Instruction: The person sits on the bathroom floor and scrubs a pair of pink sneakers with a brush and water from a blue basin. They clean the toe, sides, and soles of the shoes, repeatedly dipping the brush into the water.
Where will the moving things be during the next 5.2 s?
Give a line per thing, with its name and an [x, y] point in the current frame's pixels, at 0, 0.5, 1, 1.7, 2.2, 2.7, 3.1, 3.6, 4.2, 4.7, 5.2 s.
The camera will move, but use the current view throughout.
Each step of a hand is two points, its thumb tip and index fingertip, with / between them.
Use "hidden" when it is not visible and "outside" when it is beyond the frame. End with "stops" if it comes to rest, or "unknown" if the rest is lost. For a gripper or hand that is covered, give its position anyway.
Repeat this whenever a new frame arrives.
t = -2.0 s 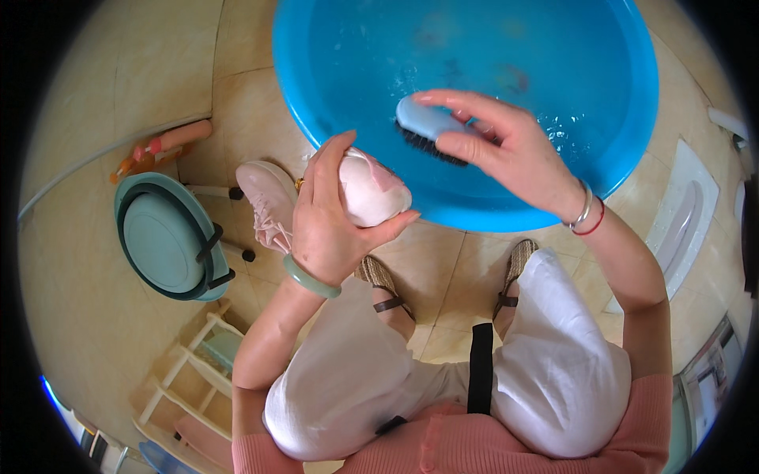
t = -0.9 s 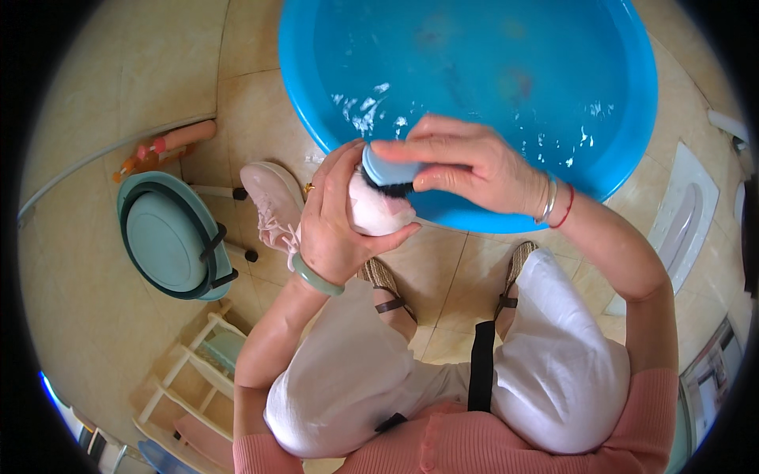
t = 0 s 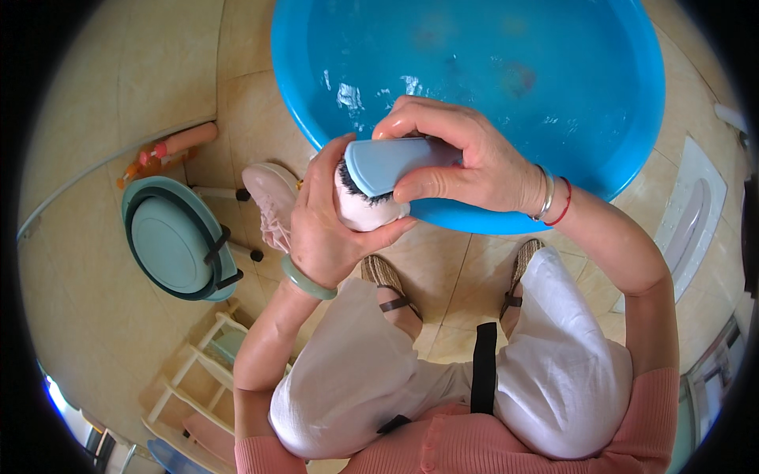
light blue scrub brush: [401, 162] [416, 179] [449, 155] [427, 172] [442, 154] [422, 159] [420, 165] [414, 177] [399, 176] [401, 184] [366, 171]
left hand: [407, 223]/[347, 141] [407, 223]/[349, 139] [408, 224]/[347, 138] [408, 223]/[350, 139] [407, 226]/[349, 139] [408, 228]/[355, 142] [408, 228]/[356, 139] [409, 230]/[356, 142] [407, 238]/[348, 148] stops
right hand: [395, 202]/[380, 151] [413, 215]/[398, 159] [441, 189]/[429, 147] [423, 204]/[410, 160] [437, 171]/[430, 140] [425, 185]/[395, 141] [428, 184]/[399, 152] [420, 201]/[389, 166] [402, 202]/[379, 162] [405, 209]/[383, 168] [372, 193]/[352, 157]

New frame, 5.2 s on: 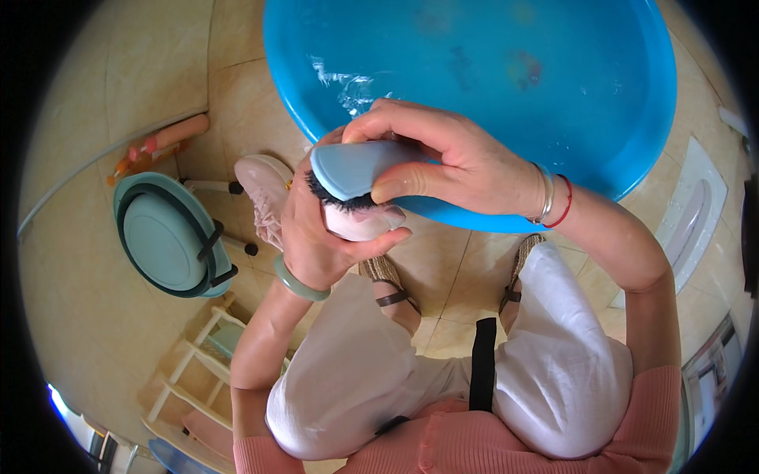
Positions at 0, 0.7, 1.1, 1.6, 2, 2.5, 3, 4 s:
light blue scrub brush: [365, 167] [407, 155] [418, 169] [385, 174] [372, 167] [408, 173] [418, 150] [406, 165]
right hand: [373, 192]/[350, 152] [412, 182]/[392, 136] [414, 190]/[393, 151] [401, 197]/[376, 155] [388, 193]/[360, 148] [408, 200]/[382, 157] [422, 165]/[412, 130] [417, 190]/[392, 151]

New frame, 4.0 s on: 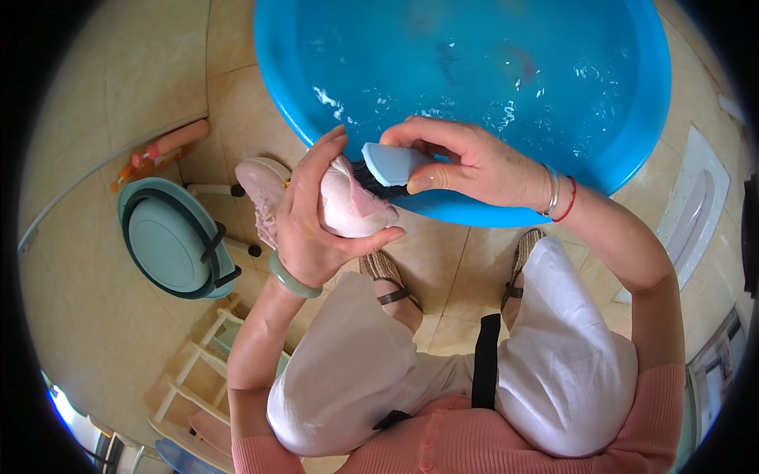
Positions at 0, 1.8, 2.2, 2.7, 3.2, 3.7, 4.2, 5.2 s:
light blue scrub brush: [398, 164] [423, 155] [424, 165] [424, 178] [440, 118] [421, 157] [424, 159] [411, 168]
left hand: [398, 233]/[338, 132] [405, 227]/[349, 126] [405, 225]/[351, 127] [404, 225]/[351, 130] [403, 226]/[349, 127] [404, 227]/[353, 131] [406, 223]/[349, 125] [406, 223]/[354, 131]
right hand: [409, 187]/[384, 150] [424, 181]/[404, 139] [428, 186]/[409, 143] [428, 187]/[406, 146] [442, 145]/[431, 104] [426, 181]/[402, 142] [425, 182]/[402, 145] [419, 191]/[394, 149]

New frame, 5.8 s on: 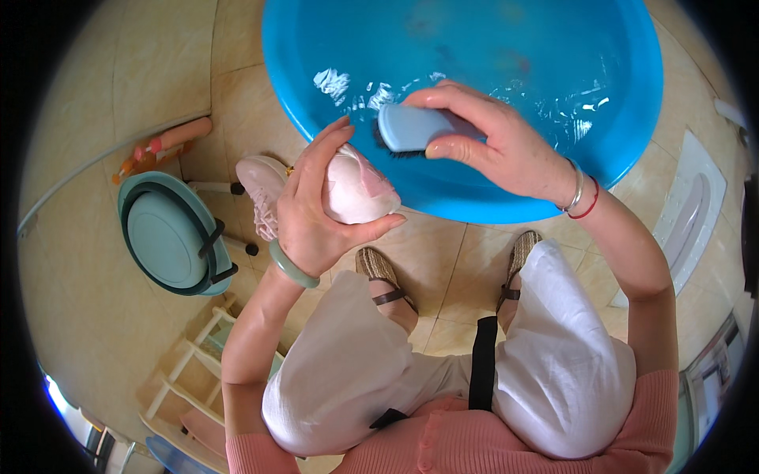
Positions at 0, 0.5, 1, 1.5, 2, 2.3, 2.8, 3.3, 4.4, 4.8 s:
pink sneaker: [358, 188] [334, 196] [355, 235] [361, 234] [345, 236] [367, 223] [379, 220] hidden [382, 224] [391, 222]
light blue scrub brush: [423, 128] [436, 134] [445, 122] [389, 174] [456, 91] [398, 102] [414, 130] [500, 105] [526, 105] [526, 105]
left hand: [399, 222]/[351, 129] [378, 237]/[322, 134] [387, 289]/[358, 137] [373, 262]/[340, 105] [274, 222]/[338, 102] [391, 209]/[357, 106] [436, 211]/[371, 111] unknown
right hand: [428, 151]/[409, 110] [443, 145]/[427, 111] [456, 127]/[426, 81] [412, 192]/[366, 139] [462, 112]/[442, 68] [431, 128]/[393, 55] [434, 154]/[407, 86] [452, 112]/[446, 85] [432, 117]/[430, 100] [400, 129]/[410, 133]

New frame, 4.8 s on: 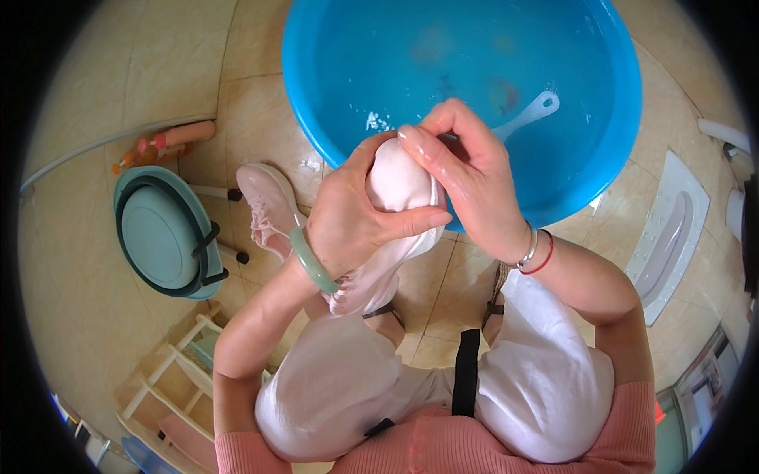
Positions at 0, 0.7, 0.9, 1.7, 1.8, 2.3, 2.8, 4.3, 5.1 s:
pink sneaker: [389, 225] [387, 226] [384, 222] [384, 226] [384, 226] [365, 218] [406, 164] [360, 197] [338, 216]
left hand: [446, 220]/[402, 136] [444, 225]/[400, 138] [441, 221]/[398, 132] [441, 209]/[399, 136] [440, 207]/[399, 134] [369, 130]/[375, 129] [289, 231]/[314, 222] [308, 238]/[330, 198] [333, 238]/[335, 196]
right hand: [405, 139]/[412, 144] [413, 112]/[426, 116] [441, 119]/[444, 110] [423, 140]/[413, 132] [407, 144]/[403, 135] [372, 141]/[362, 112] [480, 65]/[428, 55] [474, 113]/[414, 107] [446, 138]/[392, 129]

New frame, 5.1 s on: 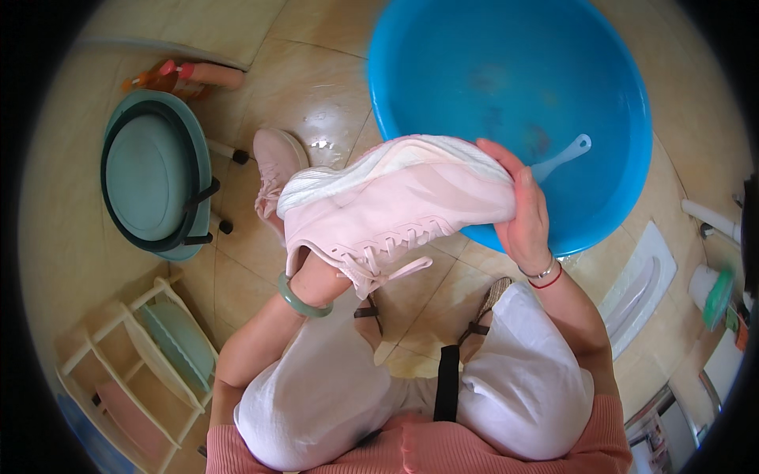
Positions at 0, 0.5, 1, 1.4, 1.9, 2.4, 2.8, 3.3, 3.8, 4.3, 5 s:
pink sneaker: [391, 204] [373, 214] [381, 210] [386, 216] [394, 221] [398, 223] [402, 224] [400, 224] [402, 223] stops
light blue scrub brush: [544, 168] [544, 168] [544, 168] [544, 168] [555, 173] [553, 159] [530, 145] [467, 166] [457, 164] [466, 161] [477, 160]
left hand: [374, 225]/[377, 186] [360, 230]/[368, 190] [334, 196]/[365, 174] [337, 197]/[381, 183] [344, 198]/[392, 190] [352, 200]/[402, 196] [367, 203]/[416, 202] [380, 205]/[430, 207] [387, 196]/[438, 201] [396, 197]/[446, 203] [397, 198]/[443, 203]
right hand: [526, 166]/[472, 141] [506, 170]/[460, 155] [499, 182]/[462, 172] [544, 178]/[522, 158] [545, 196]/[531, 180] [555, 172]/[546, 145] [546, 173]/[530, 129] [481, 199]/[445, 154] [474, 197]/[435, 153] [478, 196]/[442, 152] [493, 190]/[462, 148]

